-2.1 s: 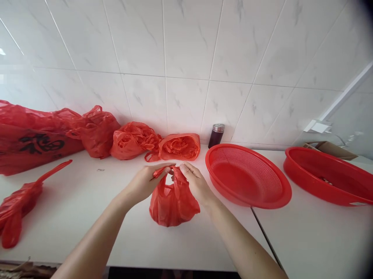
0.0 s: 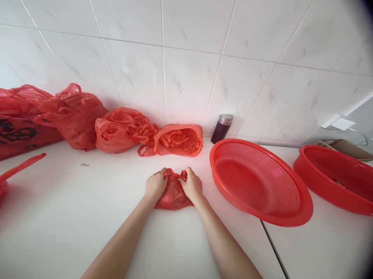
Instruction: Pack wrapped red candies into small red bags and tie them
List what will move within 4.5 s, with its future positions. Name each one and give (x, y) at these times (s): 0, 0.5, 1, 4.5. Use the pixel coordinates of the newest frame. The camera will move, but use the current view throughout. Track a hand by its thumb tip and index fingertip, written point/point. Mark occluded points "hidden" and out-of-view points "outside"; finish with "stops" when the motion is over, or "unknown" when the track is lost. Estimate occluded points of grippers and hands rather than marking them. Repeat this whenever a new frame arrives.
small red bag of candies: (174, 193) (171, 193) (161, 190) outside
left hand: (165, 174)/(169, 174) (162, 170)/(164, 173) (135, 167)/(137, 167) outside
right hand: (180, 178)/(183, 175) (180, 175)/(186, 179) (186, 173)/(191, 183) (181, 177)/(182, 179)

